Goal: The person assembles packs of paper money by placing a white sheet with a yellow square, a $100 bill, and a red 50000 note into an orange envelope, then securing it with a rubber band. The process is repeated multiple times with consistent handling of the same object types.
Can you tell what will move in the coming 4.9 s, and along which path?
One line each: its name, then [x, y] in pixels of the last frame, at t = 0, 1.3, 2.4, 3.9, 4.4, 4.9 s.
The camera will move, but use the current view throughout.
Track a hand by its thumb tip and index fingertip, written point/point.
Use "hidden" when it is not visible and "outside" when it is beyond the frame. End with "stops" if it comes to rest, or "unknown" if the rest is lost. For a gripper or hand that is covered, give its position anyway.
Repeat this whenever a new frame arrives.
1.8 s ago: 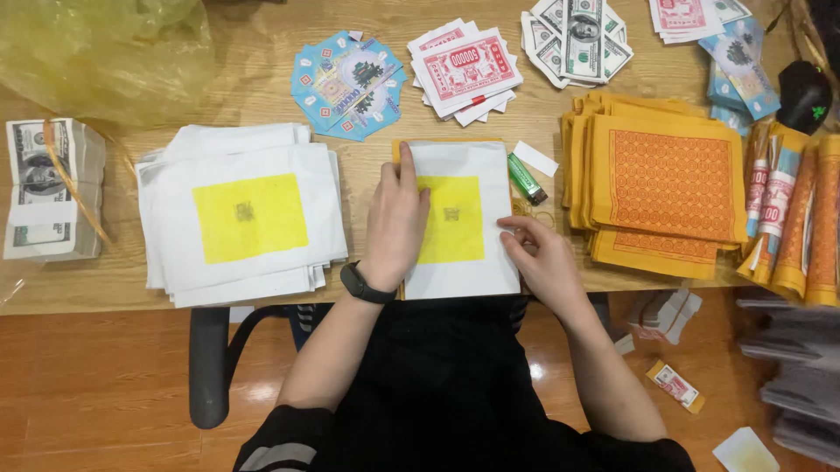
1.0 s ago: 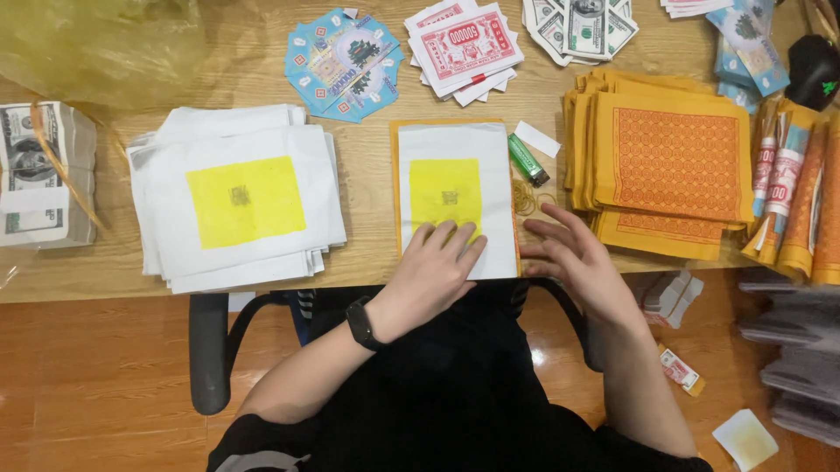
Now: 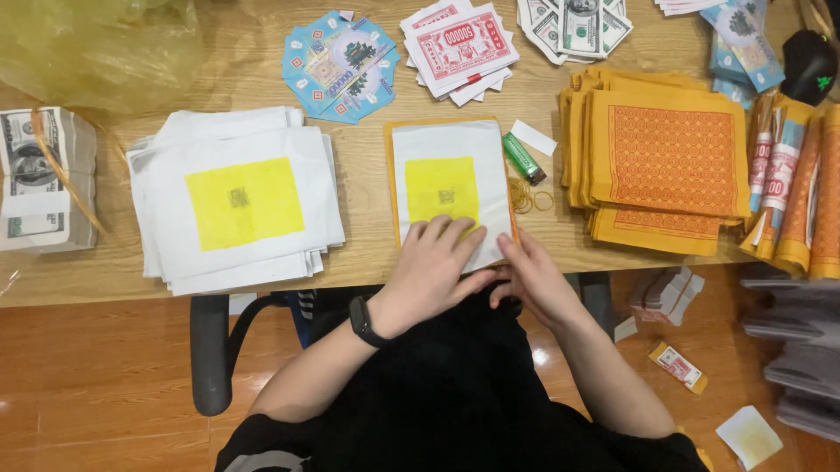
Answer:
orange patterned paper: [450, 194] [505, 213] [447, 226] [444, 213] [374, 188] [268, 177]
white sheet with yellow square: [450, 195] [502, 237] [484, 235] hidden hidden [312, 180]
$100 bill: [581, 16] [581, 16] [579, 11] [441, 216] [368, 194] [250, 184]
blue paper note: [349, 63] [349, 63] [349, 63] [349, 63] [349, 63] [326, 76]
left hand: [489, 275]/[485, 232] [438, 221]/[437, 205] [442, 221]/[446, 199] [435, 189]/[444, 170] [353, 183]/[351, 162] [238, 182]/[236, 153]
right hand: [499, 237]/[495, 227] [562, 247]/[559, 215] outside/[583, 10] [465, 229]/[440, 232] [420, 118]/[390, 98] [361, 92]/[317, 65]

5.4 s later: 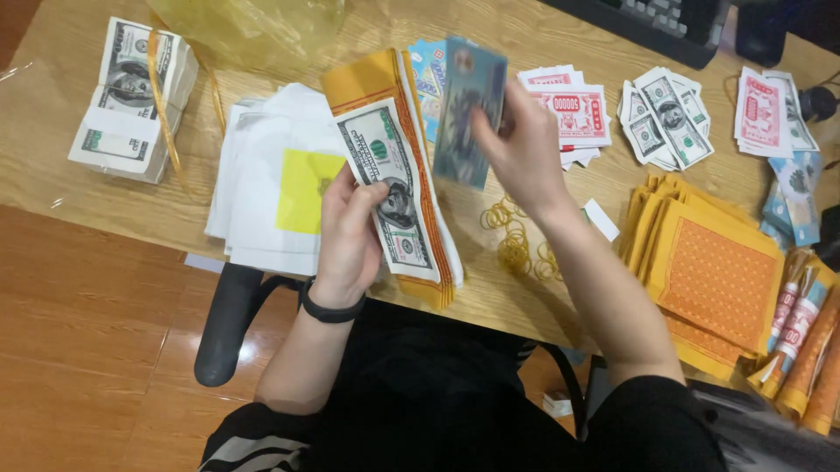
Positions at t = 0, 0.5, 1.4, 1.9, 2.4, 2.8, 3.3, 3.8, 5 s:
orange patterned paper: [391, 184] [451, 230] [443, 220] [496, 210] [511, 260] [512, 261] [507, 261] [519, 265] [470, 239]
white sheet with yellow square: [430, 190] [445, 205] [470, 228] hidden hidden hidden hidden hidden [479, 182]
$100 bill: [390, 194] [442, 240] [433, 231] [495, 223] [502, 269] [509, 270] [509, 271] [522, 280] [471, 264]
blue paper note: [469, 113] [489, 194] [476, 182] hidden hidden hidden hidden hidden hidden
red 50000 note: [567, 114] [567, 114] [560, 110] [590, 184] [588, 266] [574, 287] [577, 274] [555, 299] [482, 260]
left hand: [385, 184]/[384, 157] [440, 231]/[444, 199] [434, 222]/[441, 192] [486, 215]/[488, 190] [510, 257]/[509, 224] [508, 258]/[509, 237] [497, 258]/[504, 233] [501, 268]/[507, 236] [475, 248]/[463, 223]
right hand: [474, 112]/[470, 92] [492, 220]/[488, 237] [575, 138]/[566, 110] [578, 208]/[571, 206] [567, 275]/[590, 230] [561, 297]/[601, 250] [537, 280]/[575, 249] [554, 282]/[578, 255] [540, 223]/[537, 217]

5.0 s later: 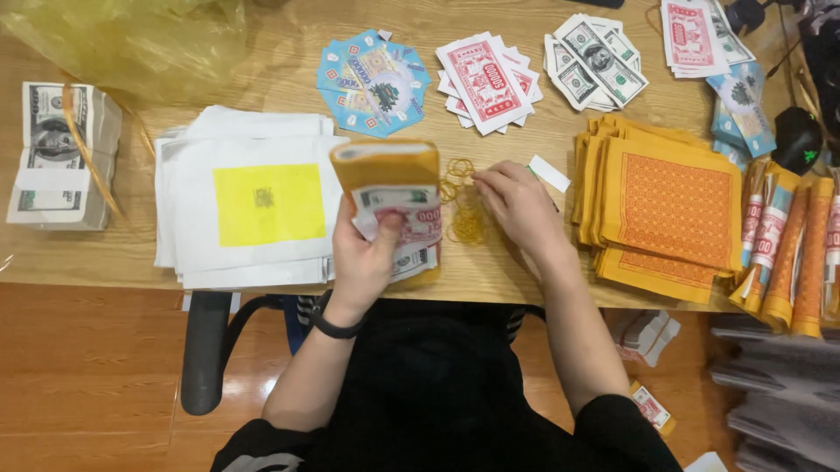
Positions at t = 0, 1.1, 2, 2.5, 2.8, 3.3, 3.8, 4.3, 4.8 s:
orange patterned paper: [391, 210] [479, 282] [549, 203] [489, 181] [491, 196] [544, 197] [522, 149] [509, 163] outside
white sheet with yellow square: [385, 152] [497, 237] [563, 176] [479, 163] [502, 260] hidden hidden hidden hidden
$100 bill: [398, 233] [466, 297] [521, 221] [523, 214] [525, 210] [528, 203] [511, 157] [496, 180] outside
red 50000 note: [415, 229] [472, 295] [525, 217] [513, 191] [505, 175] [529, 196] [518, 151] [503, 178] outside
rubber band: [467, 180] [508, 305] [513, 237] [520, 220] [524, 211] [531, 195] [514, 149] [504, 184] hidden
left hand: [394, 217]/[383, 197] [475, 291]/[471, 275] [513, 280]/[505, 263] [521, 235]/[513, 228] [477, 311]/[500, 263] [503, 198]/[490, 130] [474, 175]/[452, 126] [471, 174]/[470, 152] [456, 191]/[476, 186]
right hand: [478, 185]/[475, 180] [552, 289]/[535, 309] [547, 224]/[569, 196] [521, 208]/[516, 189] [516, 216]/[507, 202] [553, 169]/[563, 148] [536, 165]/[529, 147] [529, 231]/[507, 186] outside

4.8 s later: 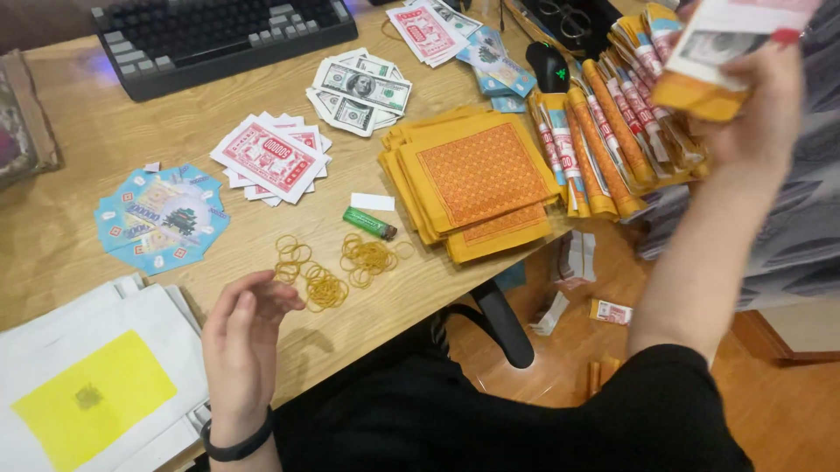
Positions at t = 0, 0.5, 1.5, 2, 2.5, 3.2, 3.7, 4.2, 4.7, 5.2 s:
orange patterned paper: [728, 46] [686, 72] [675, 63] hidden hidden hidden hidden hidden hidden hidden
red 50000 note: [755, 10] [680, 52] hidden hidden hidden hidden hidden hidden hidden hidden
orange patterned paper: [476, 173] [476, 173] [476, 173] [472, 168] [352, 155] [294, 306] stops
white sheet with yellow square: [92, 400] [92, 400] [92, 400] [92, 400] [92, 400] [92, 400] [99, 420] [301, 308] [313, 291] [312, 290]
left hand: [251, 296]/[272, 277] [252, 309]/[276, 299] [259, 320]/[277, 312] [171, 360]/[197, 353] [98, 390]/[91, 380] [70, 344]/[58, 334] [60, 381]/[49, 369] [232, 300]/[233, 271] [249, 306]/[222, 267] [248, 315]/[232, 278]
right hand: [720, 63]/[735, 3] [682, 74]/[702, 49] [622, 97]/[639, 45] [498, 213]/[471, 186] [385, 168]/[380, 140] [365, 296]/[330, 304] [363, 282]/[331, 281] [336, 241]/[323, 210] [290, 235]/[298, 226] [274, 240]/[296, 236]

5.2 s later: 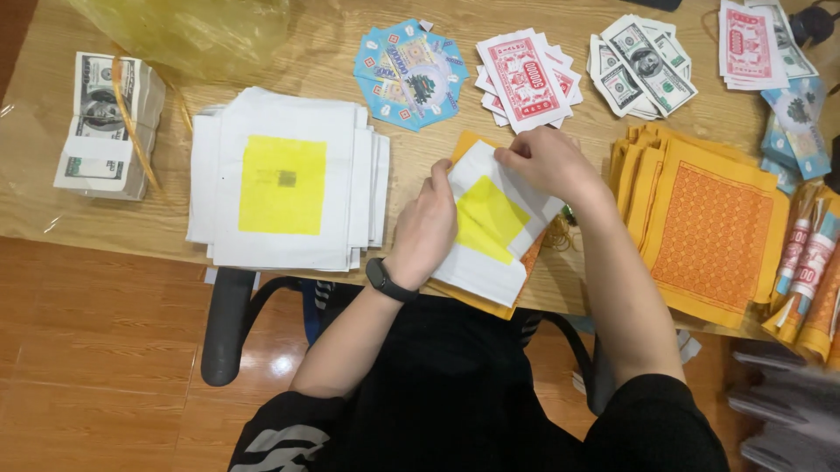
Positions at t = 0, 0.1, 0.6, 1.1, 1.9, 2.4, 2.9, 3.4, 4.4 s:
orange patterned paper: [488, 227] [488, 227] [488, 227] [488, 227] [515, 229] [551, 189] [633, 294] [536, 280] [481, 234]
white sheet with yellow square: [491, 222] [492, 221] [487, 219] [490, 221] [515, 224] [563, 188] [703, 293] [567, 285] [509, 237]
$100 bill: hidden hidden [649, 66] [649, 66] [649, 66] [649, 66] [649, 66] [649, 66] [653, 45]
left hand: [440, 206]/[446, 166] [440, 206]/[447, 166] [430, 202]/[440, 174] [452, 200]/[443, 180] [471, 212]/[455, 168] [487, 205]/[488, 188] [505, 287]/[547, 258] [540, 264]/[550, 252] [477, 203]/[492, 202]
right hand: [499, 158]/[511, 167] [499, 165]/[506, 166] [511, 143]/[514, 148] [506, 149]/[511, 152] [542, 178]/[540, 170] [634, 186]/[622, 147] [693, 227]/[678, 242] [665, 96]/[636, 97] [673, 43]/[666, 39]

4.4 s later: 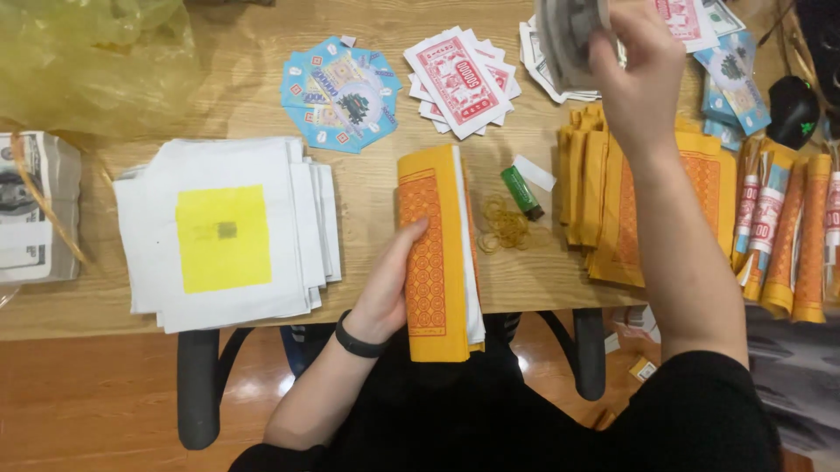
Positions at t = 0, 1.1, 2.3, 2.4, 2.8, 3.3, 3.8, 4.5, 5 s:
orange patterned paper: [437, 254] [315, 240] [310, 231] [327, 231] [334, 221] [342, 227] [405, 239] [421, 249] [409, 242]
white sheet with yellow square: [469, 249] hidden [262, 181] [271, 182] [363, 210] [382, 214] hidden hidden [391, 138]
$100 bill: [572, 39] [325, 245] [335, 249] [346, 248] [341, 244] [348, 236] [413, 239] [430, 251] [422, 249]
blue paper note: [348, 94] [361, 104] [341, 188] [346, 192] [370, 175] [392, 188] hidden hidden hidden
red 50000 note: [458, 81] [458, 81] [458, 81] [458, 81] [455, 75] [461, 38] [449, 224] [473, 244] [441, 246]
left hand: [426, 225]/[444, 219] [311, 242]/[295, 203] [332, 241]/[322, 207] [342, 243]/[334, 207] [338, 237]/[332, 211] [338, 231]/[331, 195] [395, 229]/[385, 192] [416, 236]/[405, 194] [411, 240]/[384, 201]
right hand: [591, 35]/[583, 33] [366, 87]/[360, 96] [338, 223]/[330, 243] [348, 226]/[335, 241] [429, 74]/[451, 56] [465, 63]/[457, 37] [466, 245]/[415, 229] [474, 297]/[431, 263] [444, 295]/[438, 202]

